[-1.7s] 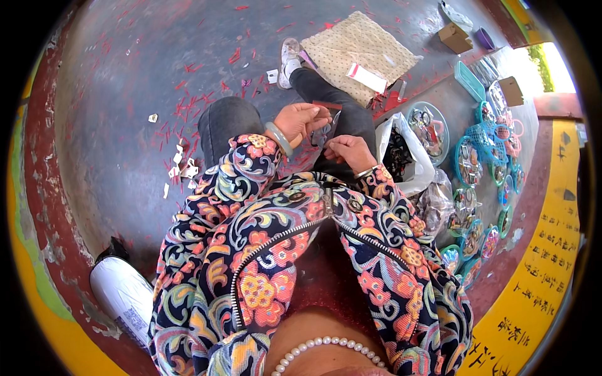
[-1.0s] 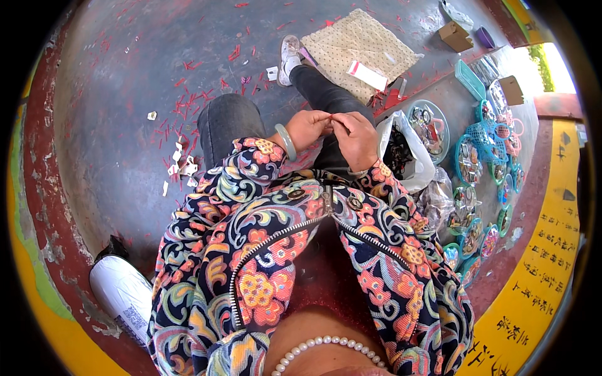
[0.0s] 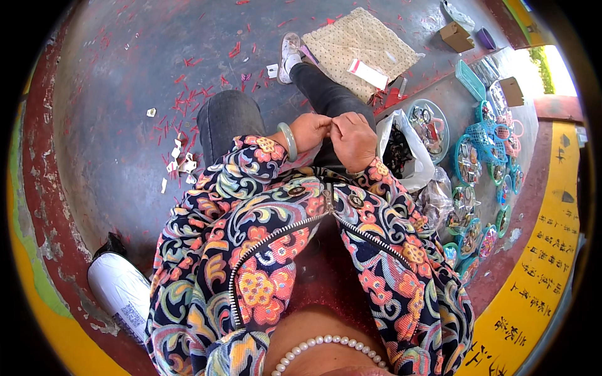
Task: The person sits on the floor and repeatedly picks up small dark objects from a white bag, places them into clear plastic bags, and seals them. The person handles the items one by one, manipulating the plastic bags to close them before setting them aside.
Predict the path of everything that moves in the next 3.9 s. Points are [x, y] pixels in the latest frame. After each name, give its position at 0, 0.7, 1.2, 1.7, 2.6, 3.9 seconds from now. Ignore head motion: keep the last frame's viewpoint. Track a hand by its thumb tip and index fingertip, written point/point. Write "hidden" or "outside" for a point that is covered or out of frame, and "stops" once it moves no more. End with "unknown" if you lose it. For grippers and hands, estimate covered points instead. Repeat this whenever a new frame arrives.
clear plastic bag with dark hair clip: [327, 136] hidden hidden [330, 124] [297, 103] [298, 110]
left hand: [329, 128]/[333, 128] [331, 128]/[334, 127] [331, 128]/[333, 128] [322, 112]/[326, 113] [287, 82]/[295, 82] [286, 82]/[296, 83]
right hand: [337, 124]/[338, 124] [339, 124]/[341, 124] [338, 124]/[341, 123] [344, 120]/[344, 118] [311, 138]/[310, 135] [307, 150]/[298, 130]

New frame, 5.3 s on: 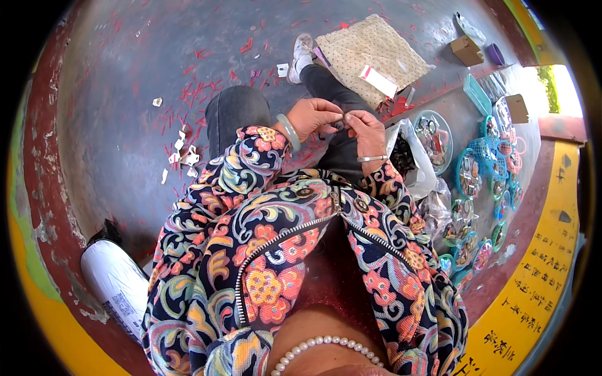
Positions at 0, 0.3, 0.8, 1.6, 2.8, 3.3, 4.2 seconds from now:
clear plastic bag with dark hair clip: [335, 129] [332, 134] [336, 134] [335, 134] [334, 126] [344, 127] [345, 137]
left hand: [338, 112]/[341, 111] [332, 111]/[337, 111] [331, 108]/[339, 108] [333, 107]/[337, 108] [332, 105]/[337, 107] [335, 112]/[336, 102] [338, 119]/[336, 123]

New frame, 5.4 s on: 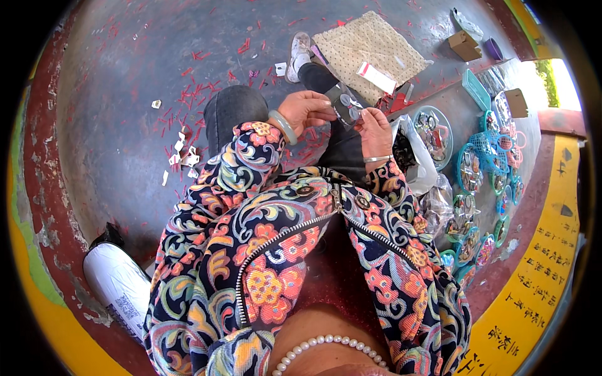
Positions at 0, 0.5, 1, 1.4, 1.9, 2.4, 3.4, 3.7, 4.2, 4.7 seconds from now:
clear plastic bag with dark hair clip: [347, 104] [333, 123] [330, 108] [329, 110] [332, 120] [345, 110] [344, 111] [340, 118] [431, 134] hidden
left hand: [326, 99]/[328, 102] [330, 103]/[333, 111] [320, 91]/[326, 97] [320, 91]/[326, 98] [327, 98]/[334, 105] [327, 103]/[330, 107] [325, 104]/[327, 109] [322, 103]/[325, 109] [320, 109]/[322, 115] [320, 111]/[323, 117]
right hand: [365, 111]/[363, 111] [354, 115]/[353, 115] [350, 116]/[345, 120] [351, 118]/[346, 117] [352, 115]/[348, 113] [366, 111]/[361, 109] [365, 117]/[362, 117] [361, 130]/[358, 132] [428, 139]/[425, 139] [437, 158]/[437, 153]

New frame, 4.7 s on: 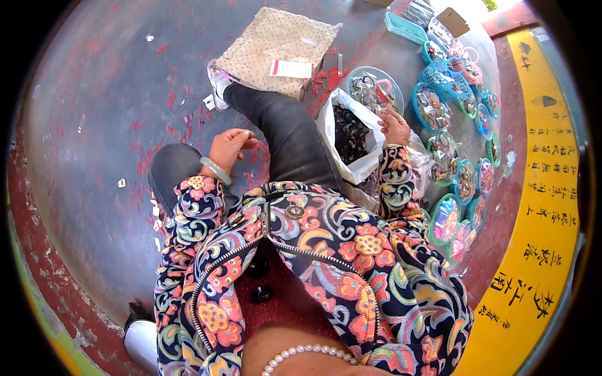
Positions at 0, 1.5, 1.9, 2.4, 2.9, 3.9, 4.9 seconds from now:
stack of clear bags with red strips: [292, 69] [306, 73] [293, 89] [261, 132] [259, 129] [261, 136] [257, 130]
left hand: [246, 132]/[252, 135] [254, 134]/[255, 137] [251, 125]/[249, 121] [263, 132]/[270, 132] [262, 130]/[265, 128] [270, 143]/[272, 133] [265, 139]/[265, 129]
right hand: [389, 115]/[387, 110] [324, 76]/[327, 76] [318, 79]/[318, 72] [287, 105]/[285, 105] [281, 108]/[284, 113] [274, 120]/[276, 114] [306, 96]/[304, 97]

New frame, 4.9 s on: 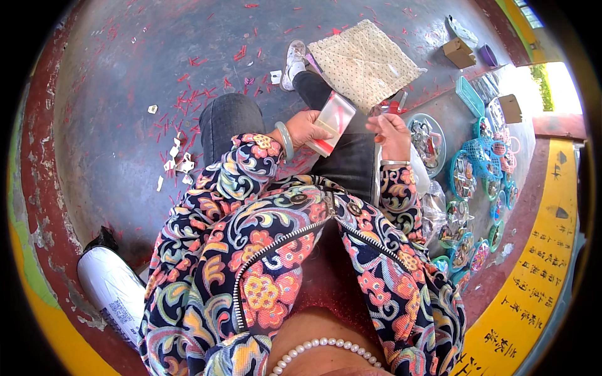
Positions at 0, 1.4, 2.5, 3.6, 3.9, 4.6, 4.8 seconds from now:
stack of clear bags with red strips: [331, 124] [371, 76] [364, 74] stops
empty clear bag with red strip: [373, 118] hidden [334, 116] [337, 119] [338, 120] [340, 126] [340, 125]
left hand: [331, 136]/[333, 126] [320, 125]/[322, 122] [324, 116]/[327, 119] [329, 125]/[330, 122] [329, 124]/[331, 121] [331, 131]/[335, 129] [332, 130]/[336, 128]
right hand: [383, 117]/[381, 117] [385, 90]/[381, 92] [359, 117]/[347, 117] [342, 132]/[341, 131] [341, 133]/[343, 132] stops

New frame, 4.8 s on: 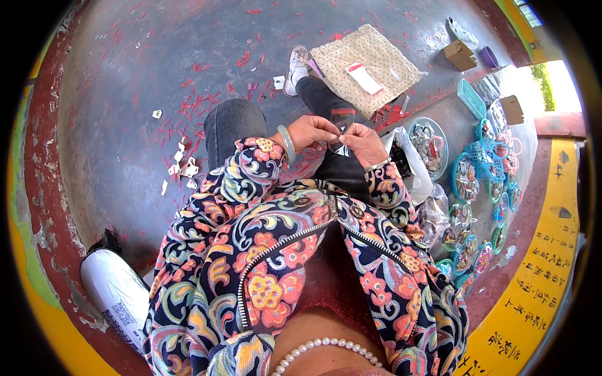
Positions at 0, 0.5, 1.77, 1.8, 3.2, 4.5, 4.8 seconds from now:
empty clear bag with red strip: [341, 130] [338, 138] [319, 128] [319, 128] [336, 132] [330, 122] [330, 123]
left hand: [334, 134]/[337, 133] [332, 138]/[335, 136] [320, 128]/[315, 124] [319, 128]/[315, 124] [328, 139]/[332, 134] [326, 121]/[326, 124] [325, 127]/[328, 121]
right hand: [342, 138]/[348, 138] [341, 156]/[346, 152] [329, 139]/[325, 132] [329, 140]/[325, 133] [341, 136]/[334, 135] [332, 135]/[331, 133] [335, 132]/[335, 127]

